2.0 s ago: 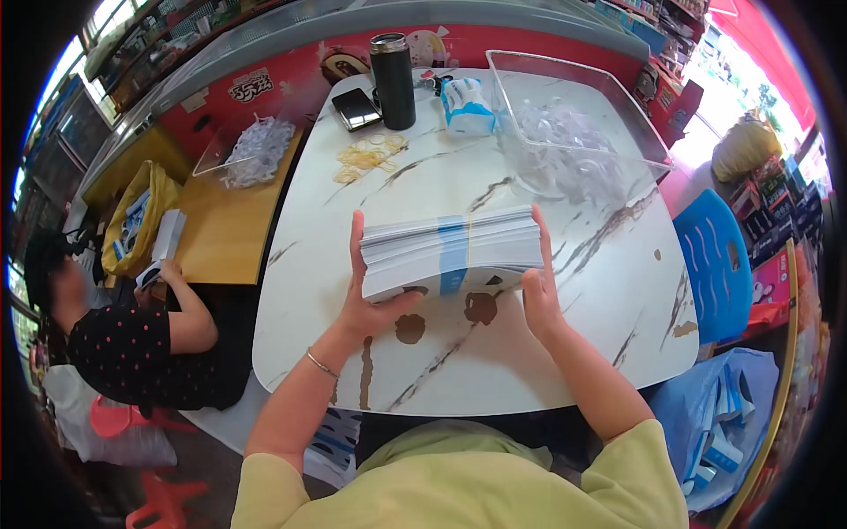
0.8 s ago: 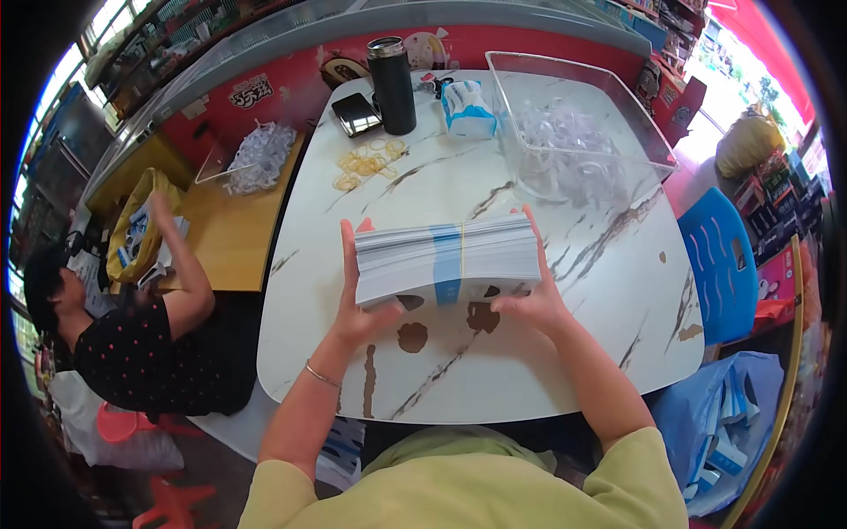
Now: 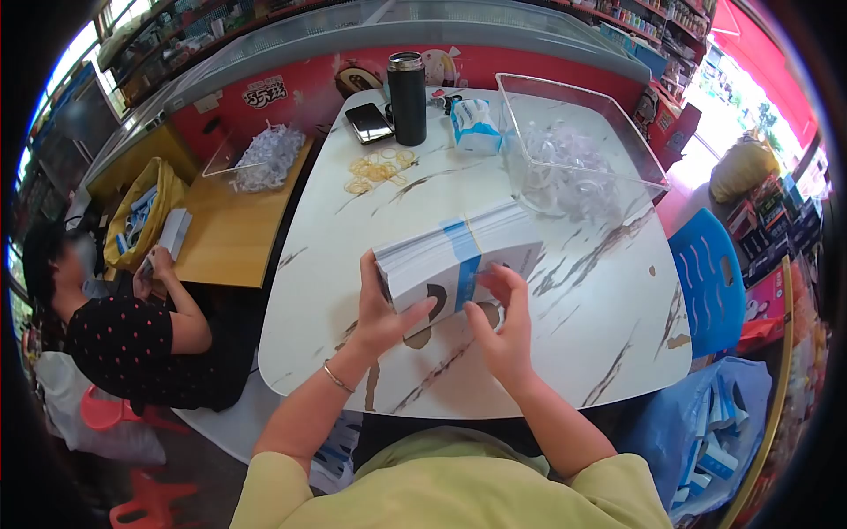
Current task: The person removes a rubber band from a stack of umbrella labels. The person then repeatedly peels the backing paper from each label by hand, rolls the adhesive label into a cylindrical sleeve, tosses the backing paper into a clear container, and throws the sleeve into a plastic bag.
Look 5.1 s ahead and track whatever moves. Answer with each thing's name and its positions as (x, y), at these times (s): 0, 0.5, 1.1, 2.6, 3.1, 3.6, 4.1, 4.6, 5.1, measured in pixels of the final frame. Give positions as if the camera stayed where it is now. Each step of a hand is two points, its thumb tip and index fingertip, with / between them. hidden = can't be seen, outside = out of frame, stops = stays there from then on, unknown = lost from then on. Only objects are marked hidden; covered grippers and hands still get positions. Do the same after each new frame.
stack of umbrella labels: (459, 262) (391, 282) (368, 306) (429, 270) (455, 261) stops
yellow rubber band: (478, 251) (472, 269) (410, 192) hidden hidden hidden hidden hidden hidden
left hand: (434, 304)/(393, 248) (356, 323)/(325, 263) (334, 355)/(294, 290) (384, 317)/(389, 299) (433, 329)/(449, 318) outside outside (727, 510)/(742, 489) unknown
right hand: (470, 304)/(496, 272) (475, 264)/(480, 269) (412, 194)/(416, 191) (426, 213)/(430, 214) (434, 218)/(444, 222) (473, 56)/outside unknown

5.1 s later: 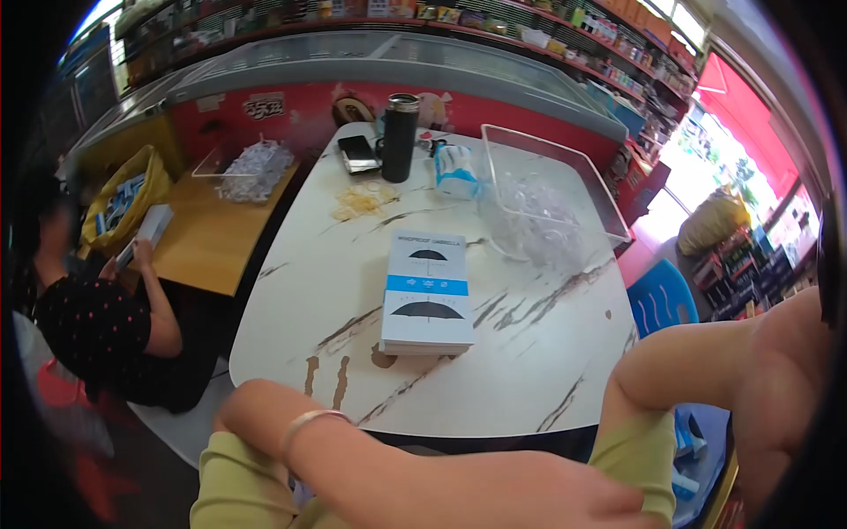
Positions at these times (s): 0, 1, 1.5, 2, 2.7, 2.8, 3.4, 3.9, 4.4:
left hand: outside (311, 504)/(330, 493) (249, 425)/(262, 450) (386, 449)/(501, 428) (365, 455)/(459, 491) unknown

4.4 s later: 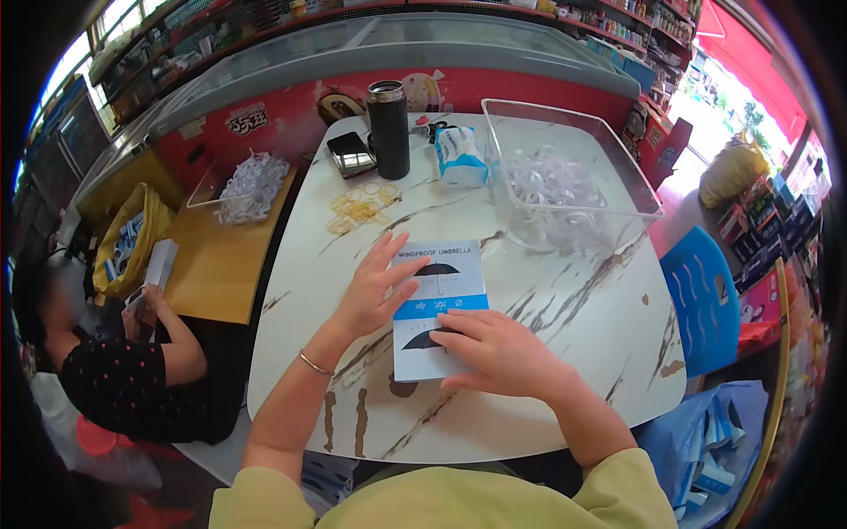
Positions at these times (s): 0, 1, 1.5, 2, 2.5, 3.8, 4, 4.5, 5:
single umbrella label: (439, 305) (438, 298) (442, 321) (473, 283) (478, 290) (412, 255) (416, 262) (419, 260) (425, 258)
left hand: (414, 286)/(426, 263) (364, 207)/(368, 190) (348, 162)/(350, 153) (368, 223)/(396, 195) (421, 338)/(419, 338) (368, 299)/(392, 298) (368, 299)/(392, 308) (376, 306)/(395, 314) (379, 308)/(398, 321)
right hand: (449, 382)/(442, 339) (483, 332)/(477, 327) (483, 360)/(479, 352) (538, 292)/(547, 279) (529, 240)/(541, 217) (398, 342)/(375, 324) (400, 345)/(371, 323) (389, 341)/(365, 318) (388, 345)/(370, 326)

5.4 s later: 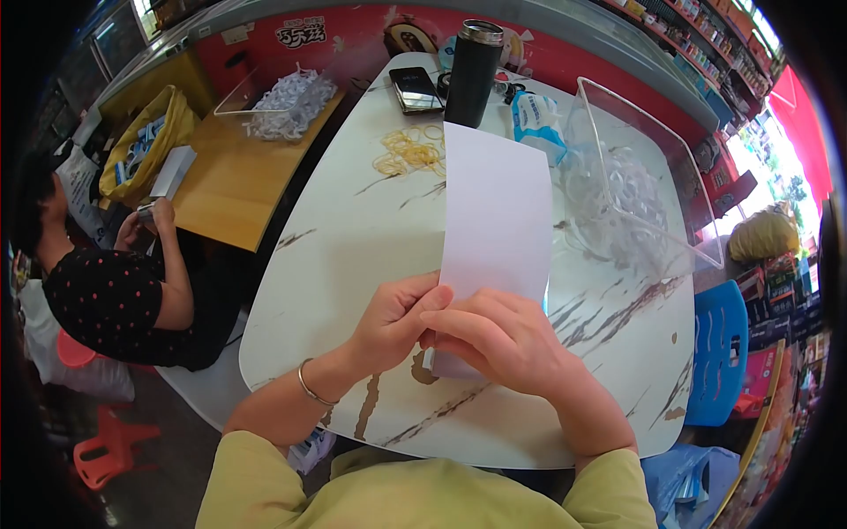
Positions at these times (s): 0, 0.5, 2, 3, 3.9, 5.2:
single umbrella label: (496, 238) (500, 241) (523, 250) (501, 360) (547, 318) (580, 292)
left hand: (442, 290)/(450, 316) (445, 288)/(451, 319) (422, 265)/(430, 252) (366, 255)/(490, 267) (516, 312)/(549, 264) (533, 272)/(551, 261)
right hand: (441, 341)/(434, 318) (450, 340)/(438, 316) (614, 300)/(613, 273) (522, 411)/(515, 395) (564, 363)/(580, 351) (603, 312)/(608, 297)

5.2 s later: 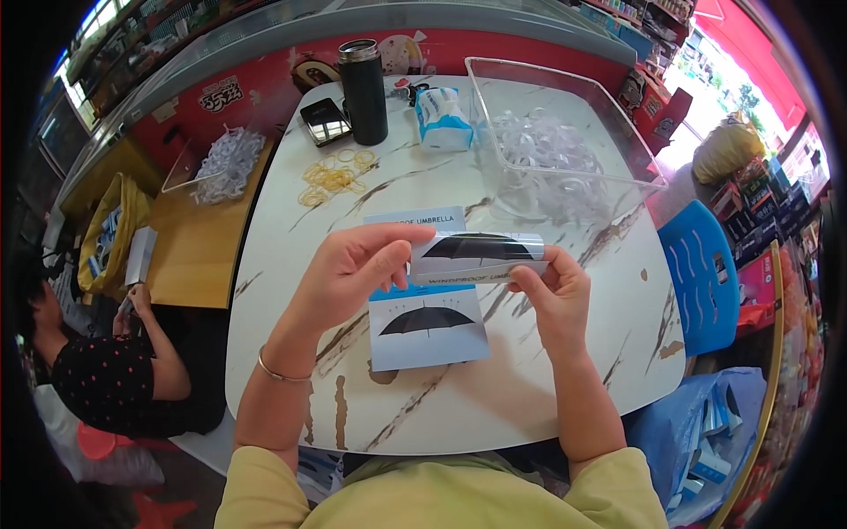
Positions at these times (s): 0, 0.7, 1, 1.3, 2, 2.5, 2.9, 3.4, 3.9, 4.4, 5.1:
left hand: (407, 251)/(428, 236) (419, 268)/(437, 244) (419, 280)/(436, 244) (414, 278)/(434, 245) (411, 270)/(432, 244) (408, 267)/(431, 238) (409, 266)/(431, 240) (410, 268)/(432, 241) (413, 271)/(436, 244) (423, 274)/(441, 250) (440, 264)/(424, 232)
right hand: (513, 269)/(519, 254) (518, 266)/(522, 252) (518, 267)/(521, 253) (517, 269)/(522, 254) (518, 267)/(521, 253) (518, 267)/(520, 254) (517, 269)/(520, 256) (517, 268)/(520, 255) (516, 269)/(522, 255) (514, 268)/(527, 246) (526, 268)/(547, 231)

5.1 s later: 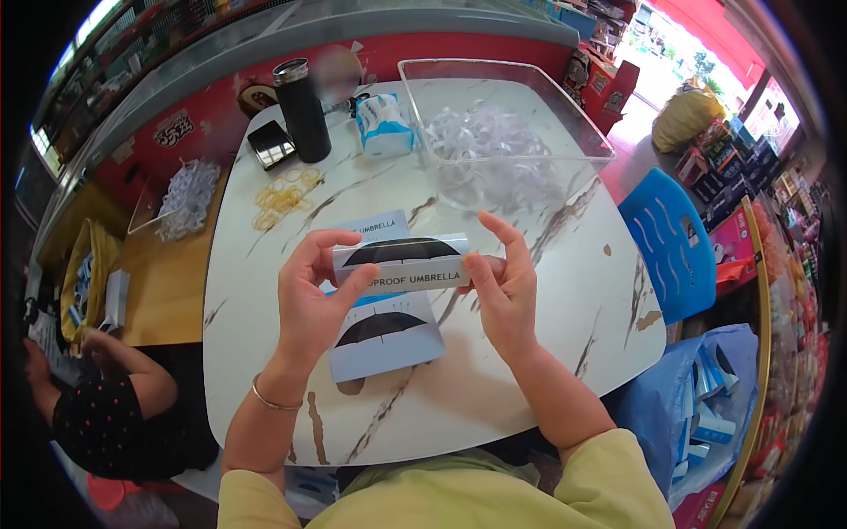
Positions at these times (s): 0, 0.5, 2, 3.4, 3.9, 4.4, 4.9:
left hand: (375, 269)/(356, 240) (371, 275)/(367, 240) (341, 264)/(349, 243) (377, 380)/(381, 323) (365, 384)/(379, 318) (359, 387)/(374, 323) (355, 388)/(369, 322)
right hand: (463, 261)/(483, 220) (452, 267)/(496, 215) (474, 274)/(482, 220) (435, 371)/(406, 321) (431, 361)/(409, 319) (432, 364)/(408, 327) (427, 367)/(403, 323)

